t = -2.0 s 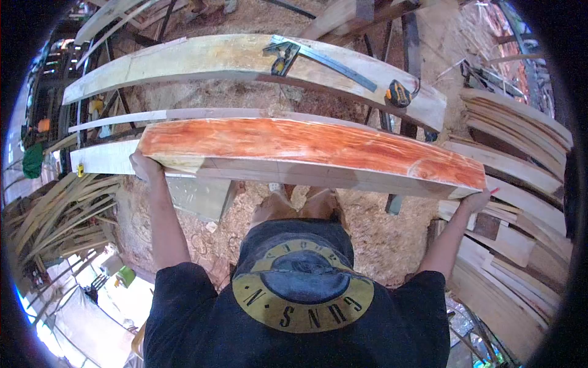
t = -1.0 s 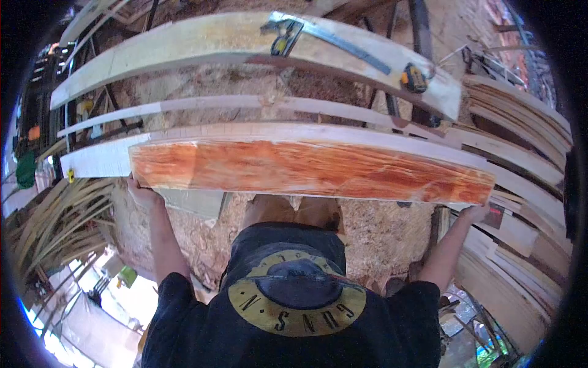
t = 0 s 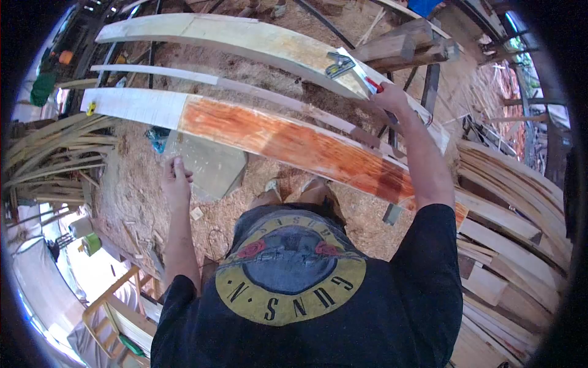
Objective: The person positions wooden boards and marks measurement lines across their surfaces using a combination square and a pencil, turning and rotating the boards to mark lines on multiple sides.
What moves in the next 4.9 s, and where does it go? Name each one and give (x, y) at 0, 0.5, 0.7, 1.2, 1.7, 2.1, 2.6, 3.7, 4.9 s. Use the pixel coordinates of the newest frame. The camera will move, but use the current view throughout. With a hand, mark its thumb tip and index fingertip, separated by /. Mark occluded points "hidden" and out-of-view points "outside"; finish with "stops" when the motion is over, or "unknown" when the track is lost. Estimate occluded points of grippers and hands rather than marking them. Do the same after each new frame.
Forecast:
metal combination square: (356, 72) (293, 78) (231, 132) (222, 124) (246, 148) (251, 147) (257, 141) (253, 146) (252, 142)
red carpenter pencil: (374, 85) (355, 108) (315, 151) (340, 157) (288, 179) (265, 168) (270, 162) (265, 166) (289, 137)
left hand: (180, 160)/(181, 160) (182, 104)/(209, 106) (184, 123)/(229, 151) (213, 149)/(215, 124) (230, 163)/(240, 150) (227, 163)/(234, 143) (239, 155)/(246, 160) (228, 152)/(226, 145) (234, 152)/(249, 147)
right hand: (372, 98)/(381, 93) (334, 131)/(335, 121) (296, 166)/(296, 153) (320, 155)/(319, 155) (273, 183)/(274, 184) (248, 175)/(247, 175) (254, 169)/(253, 166) (250, 173)/(249, 173) (275, 129)/(277, 124)

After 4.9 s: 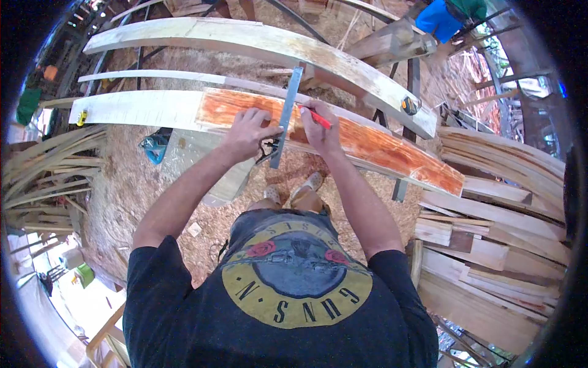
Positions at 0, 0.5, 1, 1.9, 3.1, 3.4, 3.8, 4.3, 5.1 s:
metal combination square: (286, 122) (285, 124) (284, 124) (284, 123) (285, 121) (285, 123) (286, 122) (286, 123) (325, 143)
red carpenter pencil: (318, 118) (313, 116) (313, 163) (307, 135) (305, 145) (307, 118) (307, 124) (325, 166) (322, 177)
left hand: (264, 136)/(280, 129) (264, 137)/(280, 129) (266, 135)/(280, 128) (267, 135)/(280, 128) (268, 136)/(280, 128) (265, 136)/(280, 129) (265, 136)/(281, 128) (263, 137)/(284, 127) (307, 162)/(323, 150)
right hand: (304, 111)/(306, 107) (301, 109)/(301, 107) (297, 152)/(297, 148) (296, 130)/(295, 125) (296, 133)/(295, 128) (297, 113)/(298, 108) (296, 118)/(297, 113) (315, 172)/(313, 170) (310, 182)/(305, 185)

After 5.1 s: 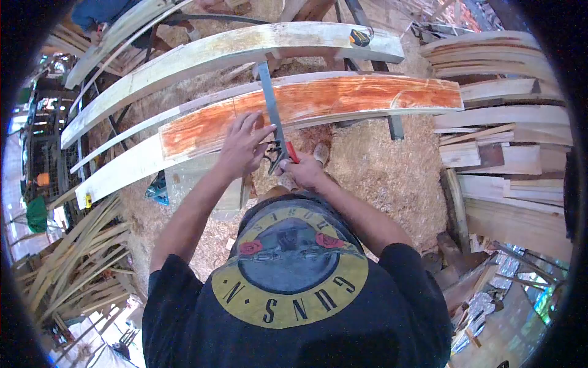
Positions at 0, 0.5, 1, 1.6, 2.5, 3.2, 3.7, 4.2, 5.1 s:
metal combination square: (275, 120) (287, 116) (288, 115) (288, 112) (287, 111) (286, 105) stops
red carpenter pencil: (291, 153) (305, 140) (304, 137) (304, 136) (304, 137) (311, 99) (316, 137) (312, 120) (299, 87)
left hand: (265, 147)/(273, 127) (275, 133)/(286, 116) stops
right hand: (281, 163)/(278, 167) (292, 148)/(289, 154) (291, 145)/(288, 152) (291, 146)/(288, 152) (290, 145)/(287, 152) (296, 92)/(298, 85) (302, 124)/(302, 119) (299, 113)/(300, 111) (289, 87)/(293, 87)

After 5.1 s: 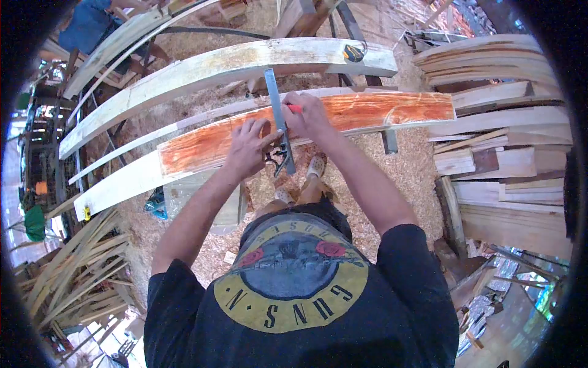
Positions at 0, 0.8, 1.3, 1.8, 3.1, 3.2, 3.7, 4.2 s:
metal combination square: (279, 127) (282, 131) (301, 127) (322, 126) (321, 122) stops
red carpenter pencil: (294, 108) (323, 158) (316, 151) (336, 147) (335, 143) (335, 142) (372, 128) (345, 105)
left hand: (269, 151)/(282, 133) (271, 149)/(281, 134) (291, 148)/(302, 133) (312, 144)/(324, 129) (311, 140)/(322, 125) (311, 140)/(322, 126) (305, 142)/(322, 124) (304, 142)/(321, 124)
right hand: (284, 109)/(288, 108) (307, 170)/(304, 171) (306, 162)/(303, 160) (324, 157)/(320, 154) (324, 153)/(318, 151) (324, 153)/(319, 152) (360, 122)/(350, 124) (331, 104)/(330, 98)

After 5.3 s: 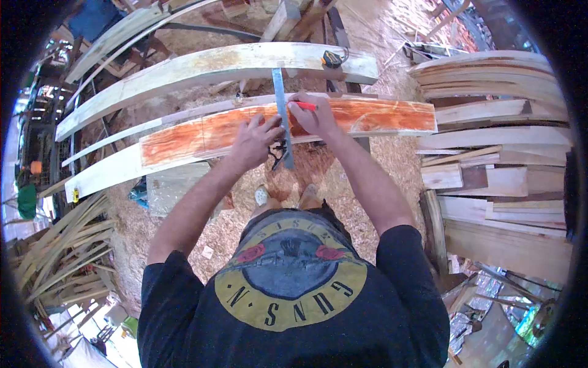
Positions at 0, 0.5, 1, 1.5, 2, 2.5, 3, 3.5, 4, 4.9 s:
metal combination square: (283, 124) (283, 123) (284, 124) (283, 125) (304, 125) (318, 123) (318, 121) (319, 122) (319, 121) (317, 117)
red carpenter pencil: (305, 105) (305, 111) (303, 111) (316, 143) (314, 151) (329, 148) (329, 144) stops
left hand: (268, 143)/(282, 128) (268, 143)/(282, 128) (265, 145)/(283, 127) (265, 143)/(282, 128) (289, 145)/(303, 130) (302, 142)/(316, 127) stops
right hand: (291, 105)/(291, 102) (290, 111)/(295, 114) (290, 112)/(295, 115) (305, 157)/(301, 160) (302, 160)/(300, 161) (318, 155)/(312, 155) (318, 151)/(312, 150) (318, 150)/(315, 154) (319, 150)/(313, 152) (319, 150)/(314, 145)

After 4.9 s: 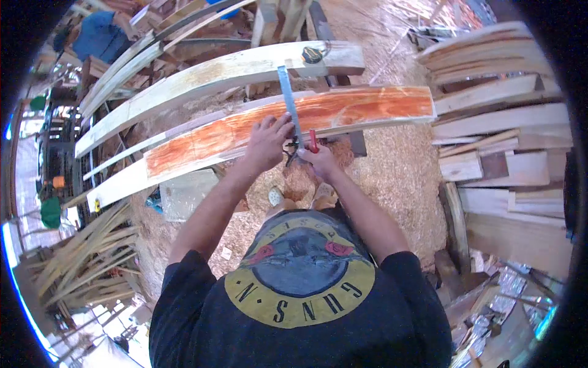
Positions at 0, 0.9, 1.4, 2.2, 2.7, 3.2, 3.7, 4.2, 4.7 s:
metal combination square: (293, 117) (316, 114) (337, 117) (229, 159) (234, 183) stops
red carpenter pencil: (313, 141) (342, 140) (360, 142) (300, 137) (279, 112) (285, 109) (282, 110) (278, 111) (276, 135)
left hand: (281, 144)/(291, 123) (256, 209)/(255, 209) (268, 240)/(268, 242) (244, 163)/(232, 161) (250, 193)/(237, 185) (249, 189)/(238, 183) stops
right hand: (298, 150)/(295, 146) (323, 148)/(322, 144) (341, 147)/(340, 145) (281, 131)/(276, 145) (266, 120)/(267, 117) (266, 117)/(267, 114) (269, 116)/(270, 114) (263, 119)/(262, 114) (267, 134)/(262, 124)

